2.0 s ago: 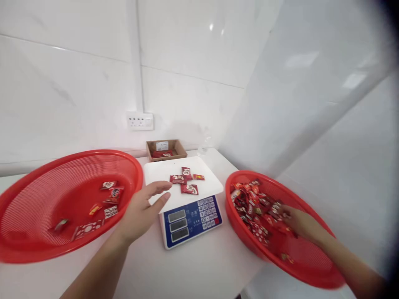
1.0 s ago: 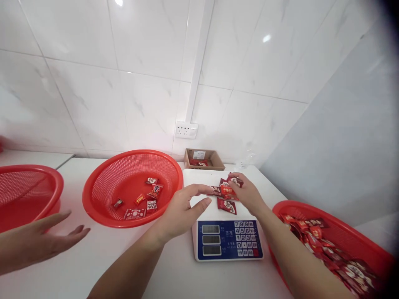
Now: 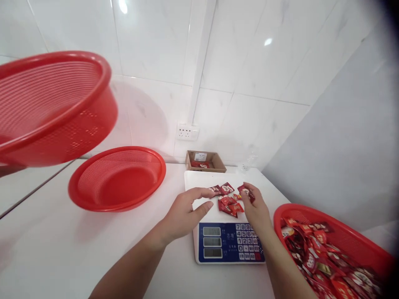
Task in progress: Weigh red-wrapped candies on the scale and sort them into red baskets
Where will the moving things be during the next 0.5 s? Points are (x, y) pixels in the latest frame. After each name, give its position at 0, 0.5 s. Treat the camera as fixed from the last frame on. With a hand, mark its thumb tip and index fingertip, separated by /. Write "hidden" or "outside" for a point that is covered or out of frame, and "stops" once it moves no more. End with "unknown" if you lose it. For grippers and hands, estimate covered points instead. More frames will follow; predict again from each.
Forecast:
right hand: (242, 191)/(242, 184) (236, 200)/(238, 190)

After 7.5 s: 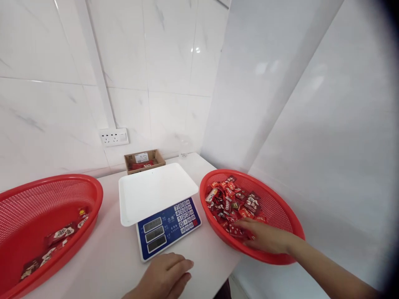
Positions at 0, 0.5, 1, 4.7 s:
left hand: (186, 276)/(195, 267) (190, 281)/(196, 280) (187, 281)/(195, 276) (188, 280)/(195, 273)
right hand: (245, 241)/(232, 223) (235, 218)/(232, 218) (237, 224)/(234, 205) (209, 189)/(207, 186)

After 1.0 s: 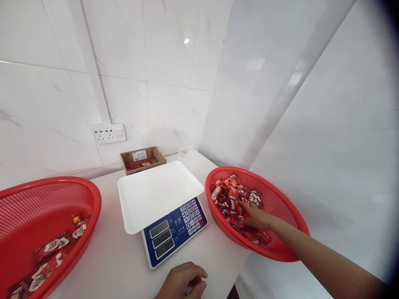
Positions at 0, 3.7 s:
right hand: (242, 221)/(238, 202) (218, 189)/(214, 185)

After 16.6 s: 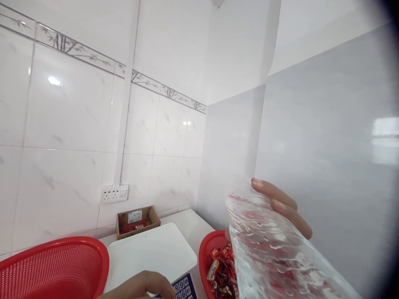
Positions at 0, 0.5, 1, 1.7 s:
clear plastic water bottle: hidden (245, 270) outside outside
white bottle cap: hidden hidden (166, 262) (180, 257)

